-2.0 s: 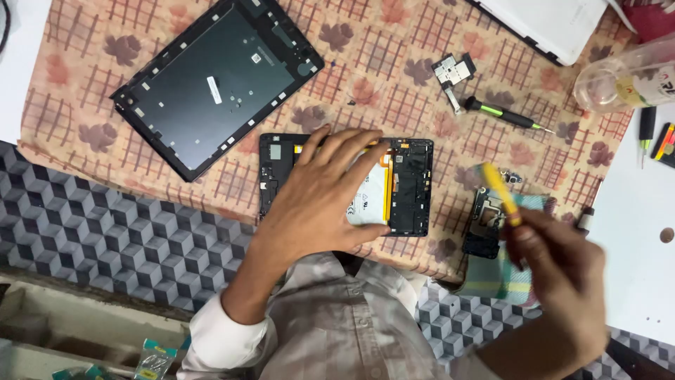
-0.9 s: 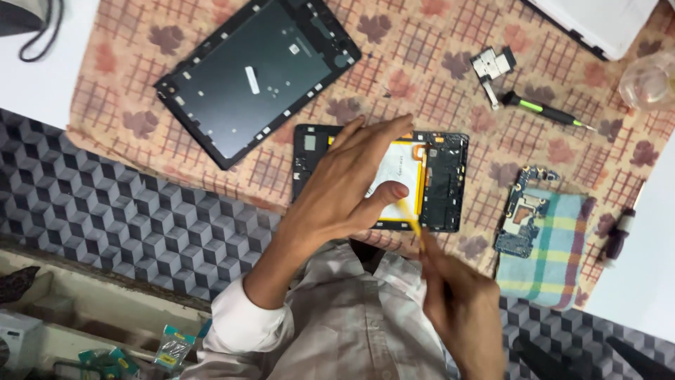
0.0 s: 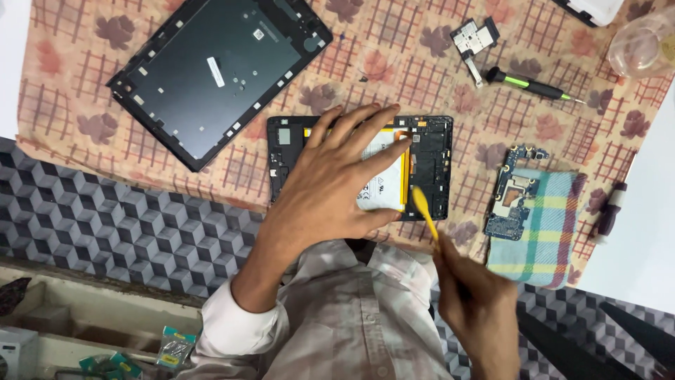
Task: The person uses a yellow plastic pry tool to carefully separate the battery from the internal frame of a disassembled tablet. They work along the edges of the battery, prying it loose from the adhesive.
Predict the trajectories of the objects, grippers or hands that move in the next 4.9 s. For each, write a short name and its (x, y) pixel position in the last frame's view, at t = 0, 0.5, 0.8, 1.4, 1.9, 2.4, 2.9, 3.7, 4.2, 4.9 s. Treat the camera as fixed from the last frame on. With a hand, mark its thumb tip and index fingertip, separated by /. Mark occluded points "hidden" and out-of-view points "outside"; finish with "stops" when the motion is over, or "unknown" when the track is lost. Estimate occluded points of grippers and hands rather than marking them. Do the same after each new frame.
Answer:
yellow toothbrush-like tool: (435, 233) (434, 236) (428, 250) (432, 234) (459, 244) (430, 239) (454, 246) (456, 250) (448, 238) (442, 235)
left hand: (392, 218)/(402, 146) (394, 219)/(404, 147) (396, 220)/(405, 147) (396, 218)/(408, 144) (396, 217)/(408, 142) (392, 180)/(409, 142) (411, 191)/(409, 141) (396, 228)/(407, 141) stops
right hand: (438, 256)/(440, 233) (446, 268)/(450, 243) (438, 278)/(440, 251) (439, 260)/(441, 233) (472, 271)/(471, 247) (467, 260)/(446, 239) (481, 277)/(468, 246) (459, 267)/(463, 242) (454, 271)/(459, 246) (443, 254)/(447, 226)

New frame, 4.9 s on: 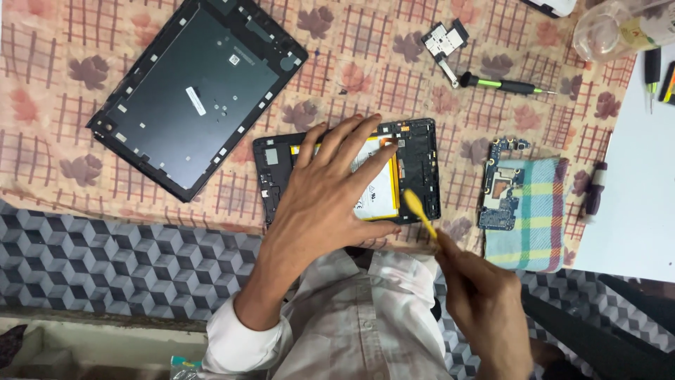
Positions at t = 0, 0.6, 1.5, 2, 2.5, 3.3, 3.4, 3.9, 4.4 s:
yellow toothbrush-like tool: (433, 234) (432, 220) (433, 220) (432, 213) (437, 215) (446, 177) (460, 180) (417, 159) (420, 180)
left hand: (390, 233)/(389, 147) (388, 234)/(390, 148) (392, 233)/(405, 147) (390, 231)/(401, 165) (389, 192)/(377, 124) (391, 168)/(394, 114) (413, 177)/(393, 117) (390, 158)/(379, 141) (390, 158)/(374, 145)
right hand: (437, 253)/(437, 225) (437, 240)/(437, 212) (439, 245)/(438, 214) (439, 232)/(437, 203) (449, 240)/(446, 210) (450, 210)/(458, 183) (462, 209)/(469, 178) (427, 197)/(429, 167) (426, 206)/(425, 180)

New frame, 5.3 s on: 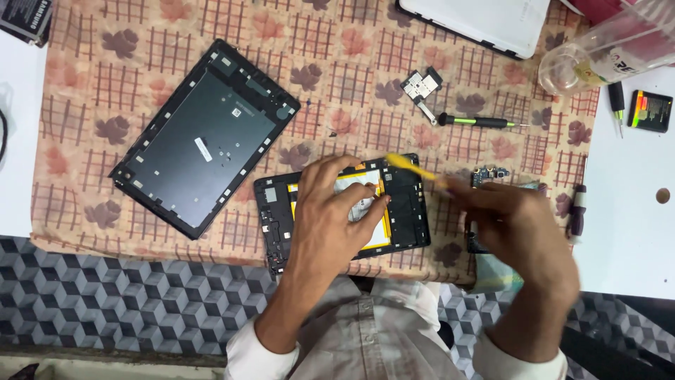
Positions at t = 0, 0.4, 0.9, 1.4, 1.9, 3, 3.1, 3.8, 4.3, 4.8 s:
yellow toothbrush-like tool: (436, 178) (438, 190) (426, 213) (420, 207) (434, 226) (414, 243) (409, 210) (439, 259) (447, 283) (447, 268)
left hand: (383, 200)/(369, 190) (381, 201)/(368, 193) (375, 205)/(382, 150) (379, 206)/(384, 162) (376, 203)/(386, 160) (373, 204)/(388, 157) stops
right hand: (469, 208)/(446, 187) (454, 227)/(449, 208) (428, 241)/(431, 211) (435, 250)/(432, 219) (436, 258)/(439, 229) (421, 273)/(420, 244) (417, 256)/(417, 227) (442, 297)/(443, 270) (450, 309)/(455, 285) (454, 298)/(456, 272)

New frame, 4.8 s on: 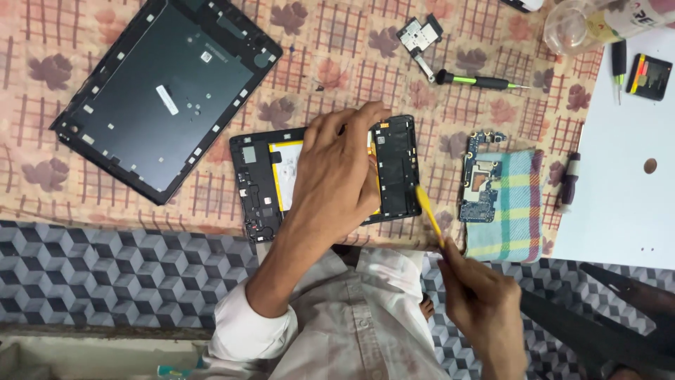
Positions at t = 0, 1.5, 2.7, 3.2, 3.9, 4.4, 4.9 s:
yellow toothbrush-like tool: (439, 234) (423, 253) (454, 223) (435, 234) (451, 225) (425, 230) (392, 229)
left hand: (364, 166)/(379, 105) (363, 168)/(381, 109) (373, 180)/(389, 120) (372, 181)/(389, 121) (371, 181)/(391, 122) (368, 176)/(394, 124) (385, 146)/(393, 114)
right hand: (445, 264)/(448, 238) (432, 282)/(432, 260) (482, 229)/(473, 222) (458, 231)/(452, 225) (477, 224)/(475, 214) (449, 227)/(447, 222) (427, 235)/(425, 224)

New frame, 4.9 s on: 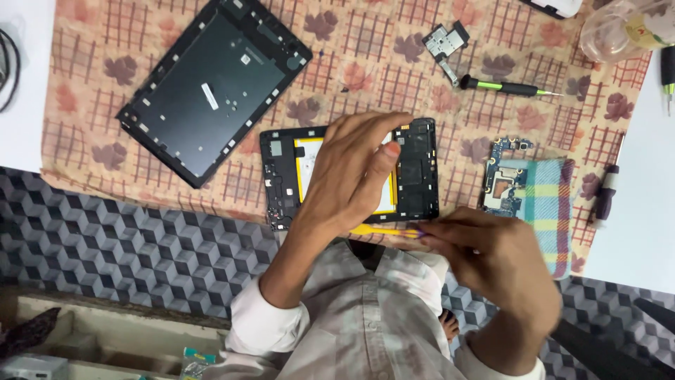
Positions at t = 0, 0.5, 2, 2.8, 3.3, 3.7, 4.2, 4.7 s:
yellow toothbrush-like tool: (404, 232) (453, 230) (419, 214) (407, 219) (431, 219) (417, 206) (407, 193) (407, 193)
left hand: (394, 148)/(405, 118) (375, 155)/(395, 109) (371, 170)/(400, 104) (380, 170)/(397, 107) (401, 174)/(397, 105) (379, 158)/(398, 105) (381, 172)/(397, 108) (389, 161)/(398, 106)
right hand: (439, 241)/(438, 230) (474, 232)/(476, 223) (423, 240)/(422, 216) (410, 248)/(416, 219) (435, 250)/(438, 227) (418, 233)/(420, 204) (413, 234)/(415, 206) (412, 231)/(413, 207)

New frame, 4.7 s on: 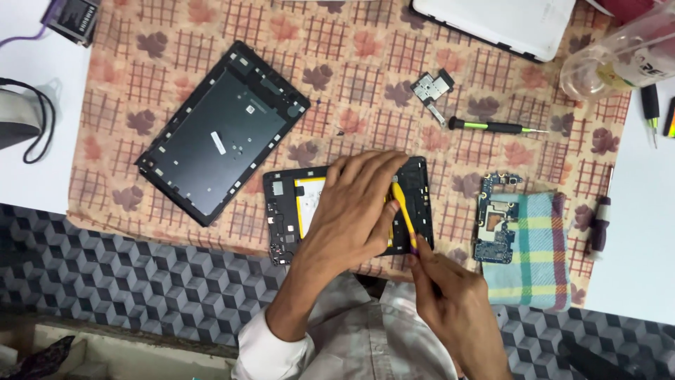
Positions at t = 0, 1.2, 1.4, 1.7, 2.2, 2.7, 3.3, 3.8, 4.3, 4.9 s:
yellow toothbrush-like tool: (411, 232) (410, 249) (410, 220) (413, 246) (415, 226) (415, 230) (417, 212) (410, 219) (421, 205) (445, 169)
left hand: (392, 204)/(399, 155) (377, 206)/(401, 154) (375, 208)/(398, 152) (378, 205)/(400, 147) (380, 205)/(368, 133) (379, 203)/(367, 134) (380, 204)/(367, 133) (377, 209)/(368, 136) (378, 207)/(375, 139) (378, 202)/(364, 130)
right hand: (416, 269)/(418, 245) (412, 274)/(412, 250) (412, 257)/(416, 232) (417, 270)/(418, 248) (418, 258)/(422, 235) (414, 256)/(417, 234) (423, 245)/(425, 240) (417, 253)/(415, 225) (440, 241)/(432, 217) (479, 195)/(448, 172)

